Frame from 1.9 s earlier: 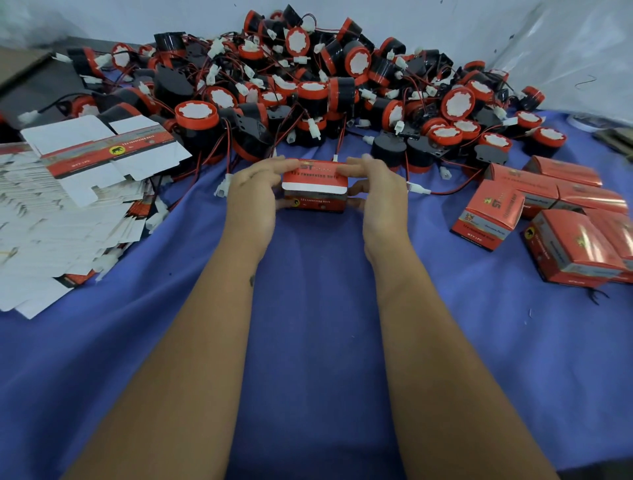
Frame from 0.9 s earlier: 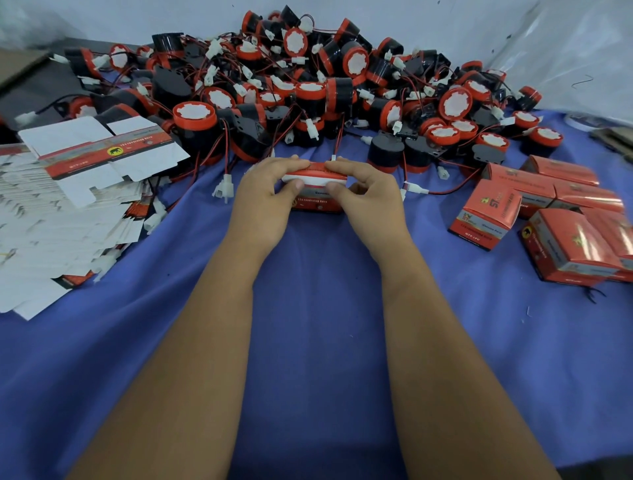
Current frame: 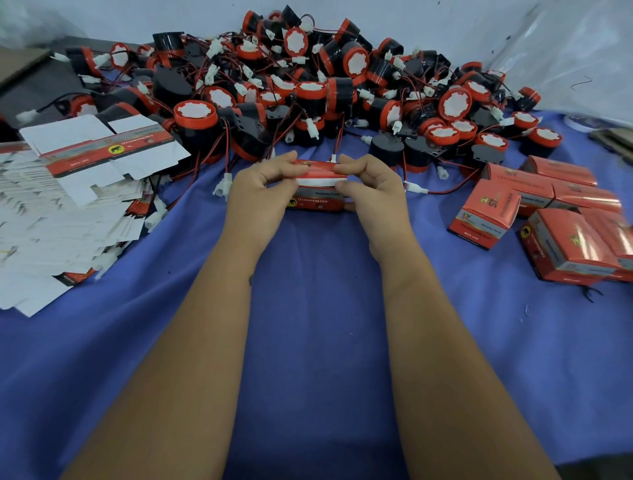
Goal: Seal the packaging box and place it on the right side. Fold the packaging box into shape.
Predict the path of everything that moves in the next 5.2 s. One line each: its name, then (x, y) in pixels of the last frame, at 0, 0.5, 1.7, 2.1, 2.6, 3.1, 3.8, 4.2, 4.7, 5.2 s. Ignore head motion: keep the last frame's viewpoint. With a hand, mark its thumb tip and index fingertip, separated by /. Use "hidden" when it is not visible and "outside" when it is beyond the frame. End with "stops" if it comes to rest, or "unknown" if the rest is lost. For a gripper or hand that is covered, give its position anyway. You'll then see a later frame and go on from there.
red packaging box: (316, 186) (323, 187) (339, 189) (339, 189) (419, 219) (533, 239) (521, 228) stops
red packaging box: (105, 154) (105, 154) (105, 154) (105, 154) (105, 154) (105, 154) (105, 154) (119, 155) (320, 148) (326, 152)
red packaging box: (486, 213) (486, 213) (486, 213) (486, 213) (486, 213) (550, 203) stops
red packaging box: (568, 246) (568, 246) (568, 246) (568, 246) (568, 246) (619, 246) (599, 245) stops
left hand: (292, 181)/(308, 160) (299, 198)/(318, 172) (334, 189)/(317, 157) (330, 186)/(311, 160) (329, 195)/(350, 193) (306, 189)/(328, 182) (177, 183)/(167, 123) (155, 188)/(123, 158) (309, 158)/(324, 156) (314, 169)/(321, 144)
right hand: (338, 189)/(336, 177) (350, 189)/(329, 174) (383, 177)/(376, 162) (372, 180)/(368, 180) (348, 184)/(336, 167) (462, 222)/(451, 207) (294, 204)/(277, 186) (292, 207)/(272, 196) (323, 155)/(347, 127) (337, 151)/(356, 128)

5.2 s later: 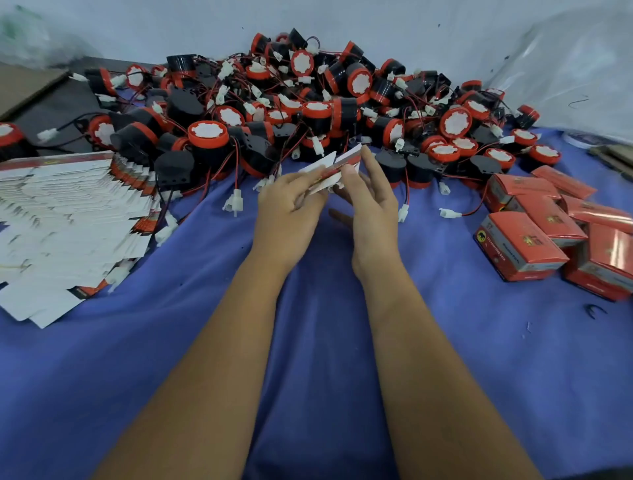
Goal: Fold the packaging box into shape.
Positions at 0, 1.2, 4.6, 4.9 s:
red packaging box: (331, 170) (319, 188) (320, 207) (321, 206)
left hand: (320, 186)/(327, 163) (291, 181)/(279, 139) (309, 197)/(321, 169) (312, 197)/(316, 164)
right hand: (342, 170)/(360, 148) (332, 212)/(345, 152) (343, 187)/(337, 169) (338, 183)/(336, 164)

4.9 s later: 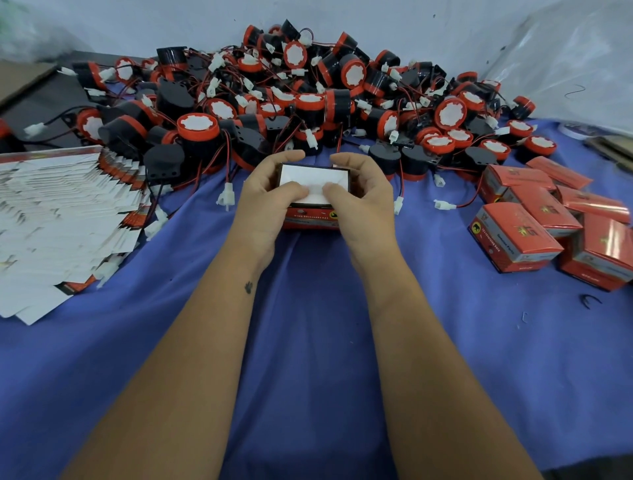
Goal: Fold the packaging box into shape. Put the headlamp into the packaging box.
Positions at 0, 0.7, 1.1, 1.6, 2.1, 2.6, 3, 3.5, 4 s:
red packaging box: (314, 198) (334, 188) (324, 179) (307, 160) (300, 163) (294, 161) (293, 160) (289, 161) (283, 159)
black and red headlamp: (384, 159) (384, 159) (384, 159) (383, 155) (372, 158) (349, 162) (341, 173) (382, 211) (334, 206)
left hand: (304, 189)/(308, 155) (327, 122)/(288, 123) (322, 179)/(300, 163) (319, 168)/(295, 165) (314, 177)/(281, 163) (308, 176)/(278, 163) (307, 169)/(278, 160) (306, 168)/(275, 162) (301, 170)/(265, 163)
right hand: (330, 174)/(328, 155) (349, 165)/(341, 173) (351, 182)/(356, 170) (372, 162)/(387, 158) (355, 157)/(391, 148) (344, 181)/(376, 132) (323, 186)/(337, 160) (391, 181)/(395, 195) (340, 210)/(330, 168)

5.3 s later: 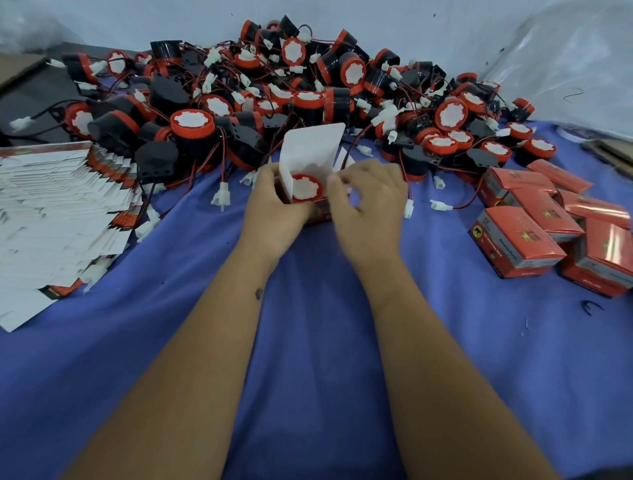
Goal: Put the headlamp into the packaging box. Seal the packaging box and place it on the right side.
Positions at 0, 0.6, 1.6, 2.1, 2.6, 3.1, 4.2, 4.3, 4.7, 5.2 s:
red packaging box: (312, 186) (316, 197) (315, 193) (313, 199) (315, 202) (317, 199) (318, 197) (319, 196) (338, 213) (392, 219)
left hand: (321, 207)/(302, 172) (311, 187)/(307, 160) (309, 180)/(306, 167) (292, 188)/(300, 162) (298, 190)/(301, 171) (303, 196)/(304, 167) (285, 207)/(304, 182) (285, 206)/(304, 183) (279, 167)/(306, 179) (307, 191)/(327, 207)
right hand: (336, 178)/(329, 192) (358, 145)/(326, 167) (324, 189)/(319, 178) (336, 190)/(336, 158) (328, 199)/(324, 185) (321, 195)/(321, 179) (354, 207)/(328, 188) (353, 207)/(327, 186) (340, 180)/(350, 180) (434, 229)/(417, 216)

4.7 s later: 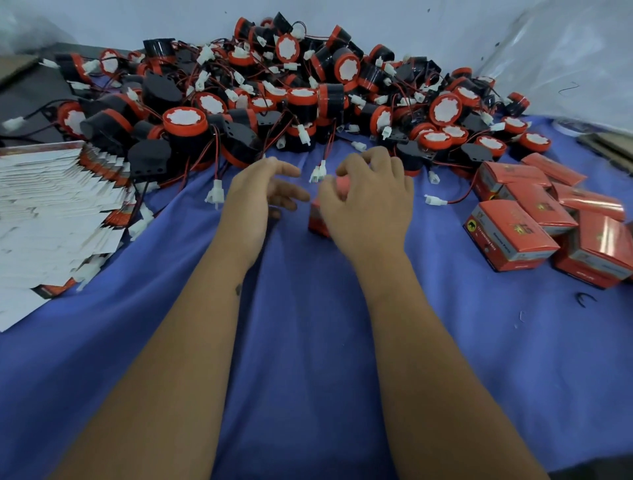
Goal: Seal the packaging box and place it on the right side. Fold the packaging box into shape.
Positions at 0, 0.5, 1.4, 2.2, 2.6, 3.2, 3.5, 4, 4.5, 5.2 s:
red packaging box: (331, 208) (385, 214) (473, 224) stops
red packaging box: hidden hidden outside outside (36, 162) (212, 61) (314, 167) (299, 162) (316, 150) (297, 167)
left hand: (272, 163)/(299, 175) (301, 187)/(320, 203) (206, 168)/(207, 160) (114, 194)/(106, 187) (119, 195)/(97, 170) (213, 95)/(219, 64) (298, 189)/(308, 169) (301, 202)/(274, 140) (285, 157)/(284, 137) (279, 190)/(289, 131)
right hand: (333, 176)/(343, 176) (428, 224)/(411, 211) (260, 212)/(247, 195) (263, 211)/(250, 195) (263, 211)/(249, 197) (294, 173)/(278, 164) (358, 148)/(365, 131) (315, 199)/(340, 145) (324, 186)/(372, 124) (310, 188)/(328, 140)

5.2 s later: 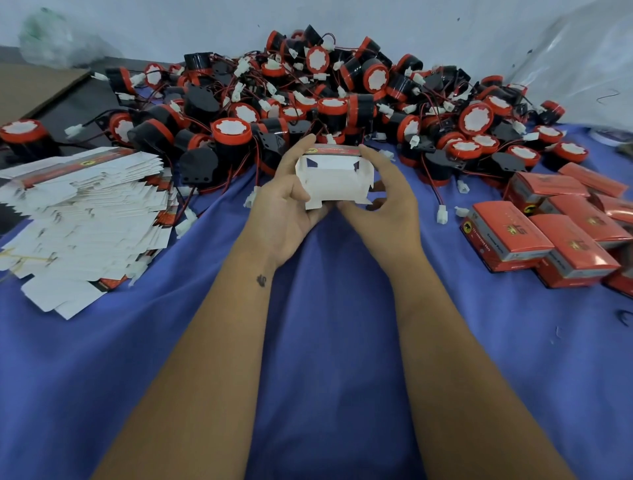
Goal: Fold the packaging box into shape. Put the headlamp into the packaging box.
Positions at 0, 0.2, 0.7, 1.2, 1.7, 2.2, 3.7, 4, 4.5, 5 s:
red packaging box: (334, 176) (351, 178) (344, 183) (338, 198) (342, 198) (341, 200) (336, 198) (350, 180) (322, 164) (294, 146)
black and red headlamp: (410, 153) (410, 153) (410, 153) (410, 153) (410, 153) (410, 153) (410, 153) (410, 153) (410, 153) (374, 178)
left hand: (312, 197)/(323, 141) (343, 205)/(342, 149) (302, 150)/(318, 154) (312, 152)/(330, 150) (317, 171)/(336, 146) (322, 186)/(335, 151) (313, 172)/(324, 164) (315, 148)/(332, 130) (323, 174)/(303, 167) (292, 156)/(282, 160)
right hand: (341, 196)/(359, 150) (358, 191)/(376, 140) (354, 168)/(348, 162) (348, 178)/(341, 160) (358, 180)/(353, 159) (352, 184)/(348, 147) (363, 171)/(350, 180) (376, 154)/(356, 159) (405, 200)/(407, 183) (337, 220)/(325, 233)

